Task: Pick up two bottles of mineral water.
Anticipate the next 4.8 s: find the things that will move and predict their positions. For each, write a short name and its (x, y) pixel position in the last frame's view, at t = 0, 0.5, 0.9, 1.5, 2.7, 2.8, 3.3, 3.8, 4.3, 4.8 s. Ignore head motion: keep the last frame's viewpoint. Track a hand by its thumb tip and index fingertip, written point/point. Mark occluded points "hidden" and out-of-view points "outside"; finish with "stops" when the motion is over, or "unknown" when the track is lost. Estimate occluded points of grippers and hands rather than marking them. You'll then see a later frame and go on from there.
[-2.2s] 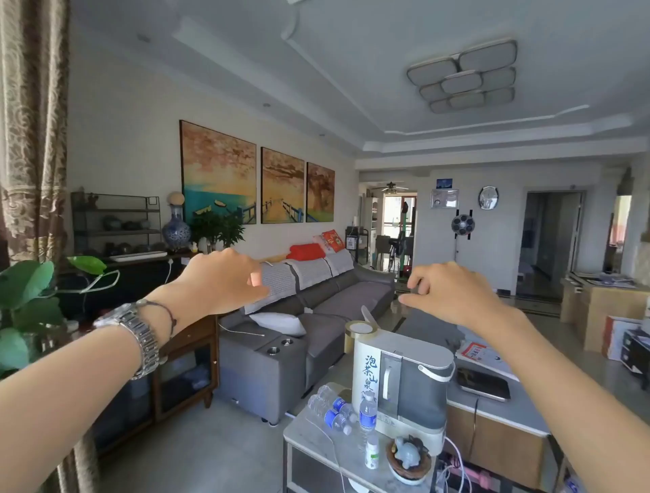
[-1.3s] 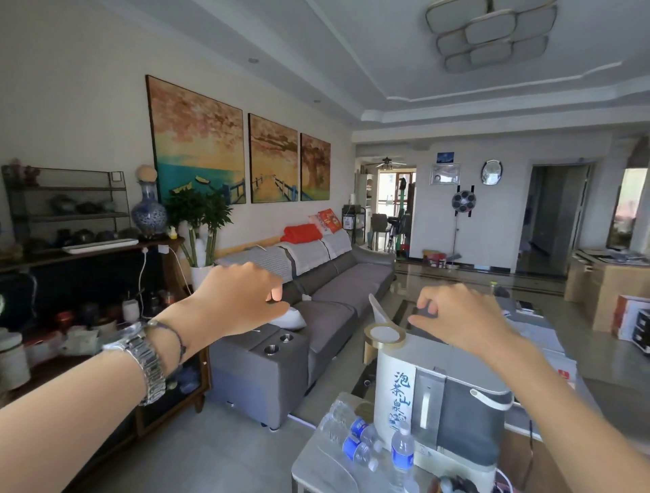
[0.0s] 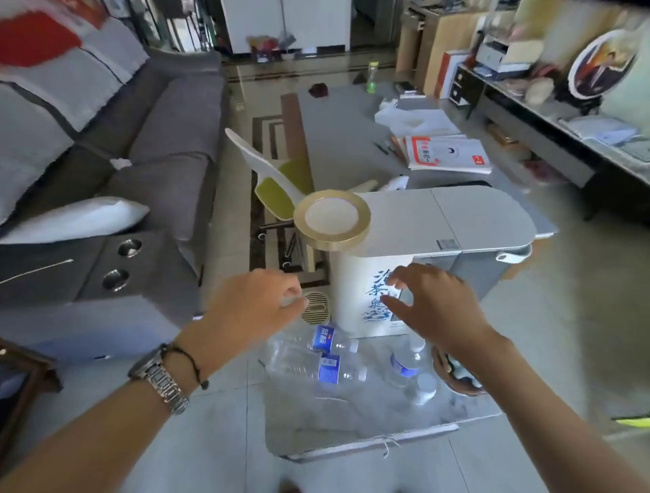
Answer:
clear water bottle with blue label: (317, 366) (317, 366) (317, 366) (322, 368) (354, 368) (359, 369) (365, 364) stops
left hand: (310, 288)/(303, 287) (304, 327)/(303, 323) (312, 366)/(311, 350) (292, 381)/(296, 363) (313, 384)/(319, 358) (314, 380)/(321, 355) (308, 351)/(314, 332) (314, 350)/(321, 325) (315, 347)/(322, 323) (311, 349)/(303, 323)
right hand: (382, 289)/(385, 276) (355, 345)/(360, 335) (345, 383)/(349, 362) (349, 383)/(357, 361) (360, 354)/(370, 338) (365, 356)/(375, 340) (357, 360)/(374, 342) (316, 367)/(326, 350) (320, 368)/(327, 351) (321, 370)/(329, 355)

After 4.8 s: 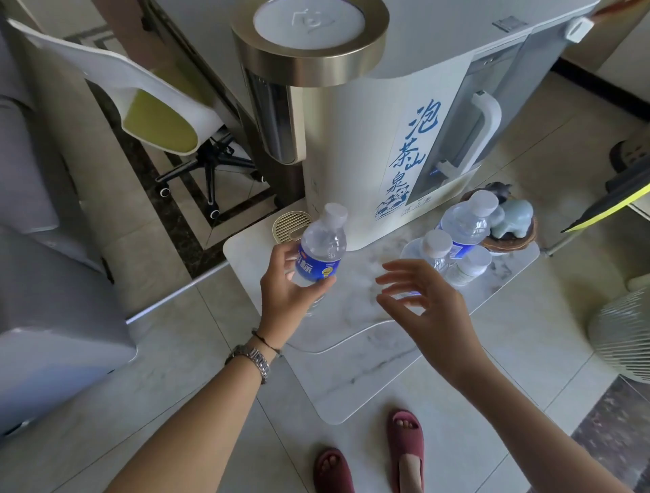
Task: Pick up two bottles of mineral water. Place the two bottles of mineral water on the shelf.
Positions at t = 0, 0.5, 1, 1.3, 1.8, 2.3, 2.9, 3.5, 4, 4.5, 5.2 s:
clear water bottle with blue label: (420, 258) (420, 258) (420, 258) (415, 271) (415, 264) (523, 220) hidden hidden hidden hidden hidden
clear water bottle with blue label: (316, 261) (317, 287) (317, 304) (314, 299) (311, 293) (344, 286) hidden hidden hidden hidden hidden
left hand: (333, 280)/(306, 252) (340, 300)/(303, 274) (347, 312)/(303, 288) (345, 312)/(301, 290) (344, 306)/(300, 288) (420, 314)/(341, 285) unknown
right hand: (378, 298)/(383, 271) (392, 307)/(397, 285) (415, 302)/(456, 259) (399, 296)/(436, 255) (397, 290)/(432, 251) (489, 272)/(572, 184) unknown

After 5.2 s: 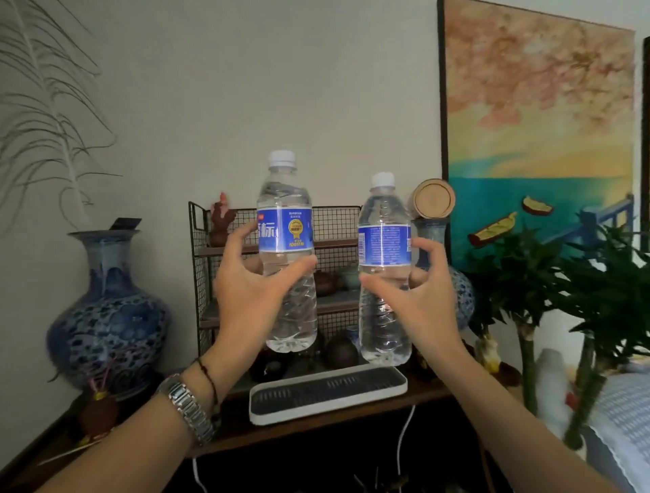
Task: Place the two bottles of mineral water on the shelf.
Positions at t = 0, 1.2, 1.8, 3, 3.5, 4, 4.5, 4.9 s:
clear water bottle with blue label: (385, 270) (354, 182) (347, 193) (346, 193) (349, 195) stops
clear water bottle with blue label: (287, 252) (309, 188) (313, 193) (314, 193) (314, 192) (314, 193) (320, 194) (325, 196)
left hand: (314, 261)/(266, 220) (326, 188)/(296, 168) (329, 193)/(301, 174) (323, 217)/(304, 183) (322, 215)/(303, 182) (322, 219)/(305, 182) (328, 221)/(311, 185) (332, 220)/(317, 187)
right hand: (361, 279)/(401, 239) (342, 183)/(366, 165) (337, 193)/(356, 174) (340, 224)/(342, 195) (346, 221)/(348, 195) (350, 223)/(350, 198) (352, 220)/(353, 205) (370, 222)/(370, 206)

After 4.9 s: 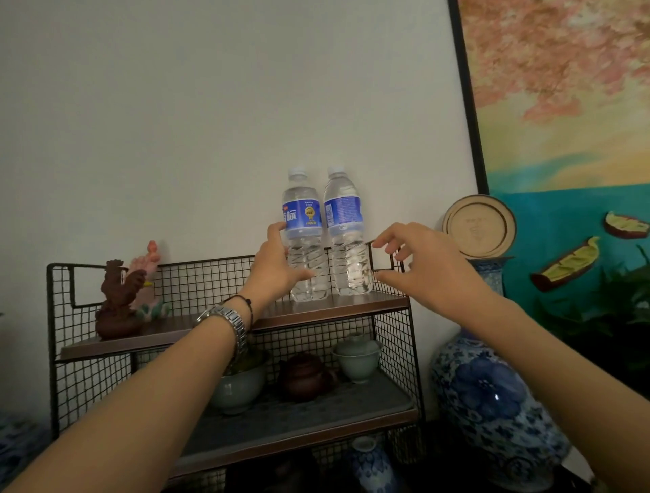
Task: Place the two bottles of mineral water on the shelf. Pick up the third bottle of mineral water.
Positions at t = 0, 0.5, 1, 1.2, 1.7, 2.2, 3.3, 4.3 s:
left hand: (316, 271)/(292, 222) (325, 273)/(295, 222) (314, 267)/(293, 251) (352, 271)/(330, 248) outside unknown
right hand: (374, 274)/(371, 247) (384, 280)/(382, 254) (417, 274)/(417, 248) (457, 277)/(466, 254) unknown

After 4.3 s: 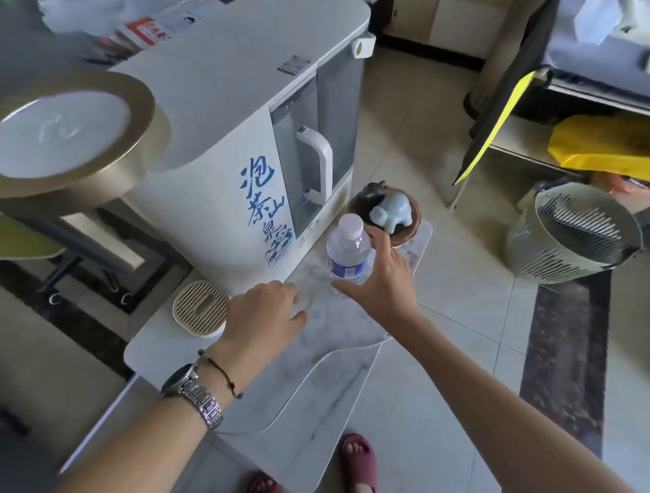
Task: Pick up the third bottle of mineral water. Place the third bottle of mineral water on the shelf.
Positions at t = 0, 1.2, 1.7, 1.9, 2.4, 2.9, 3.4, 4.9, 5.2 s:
clear water bottle with blue label: (348, 259) (246, 158) hidden hidden hidden hidden hidden hidden hidden
left hand: (307, 300)/(298, 289) (116, 224)/(90, 232) unknown
right hand: (331, 284)/(364, 233) (176, 189)/(252, 23) unknown

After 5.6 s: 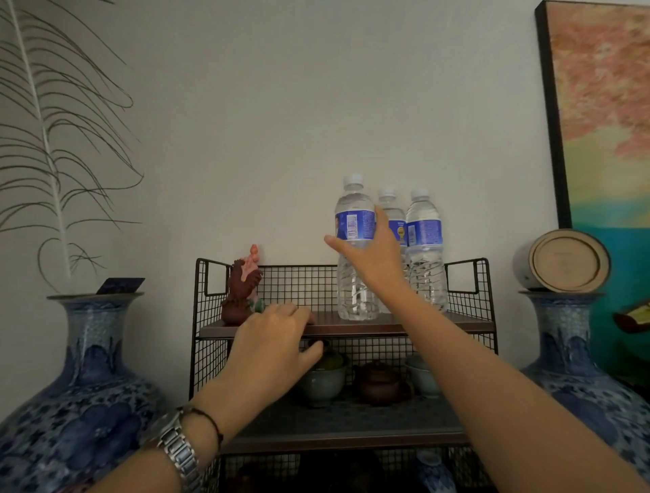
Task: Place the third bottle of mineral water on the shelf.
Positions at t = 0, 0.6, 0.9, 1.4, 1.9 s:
right hand: (321, 235)/(369, 207) (345, 300)/(355, 250) (347, 299)/(351, 255) (349, 299)/(347, 255) (343, 297)/(348, 259)

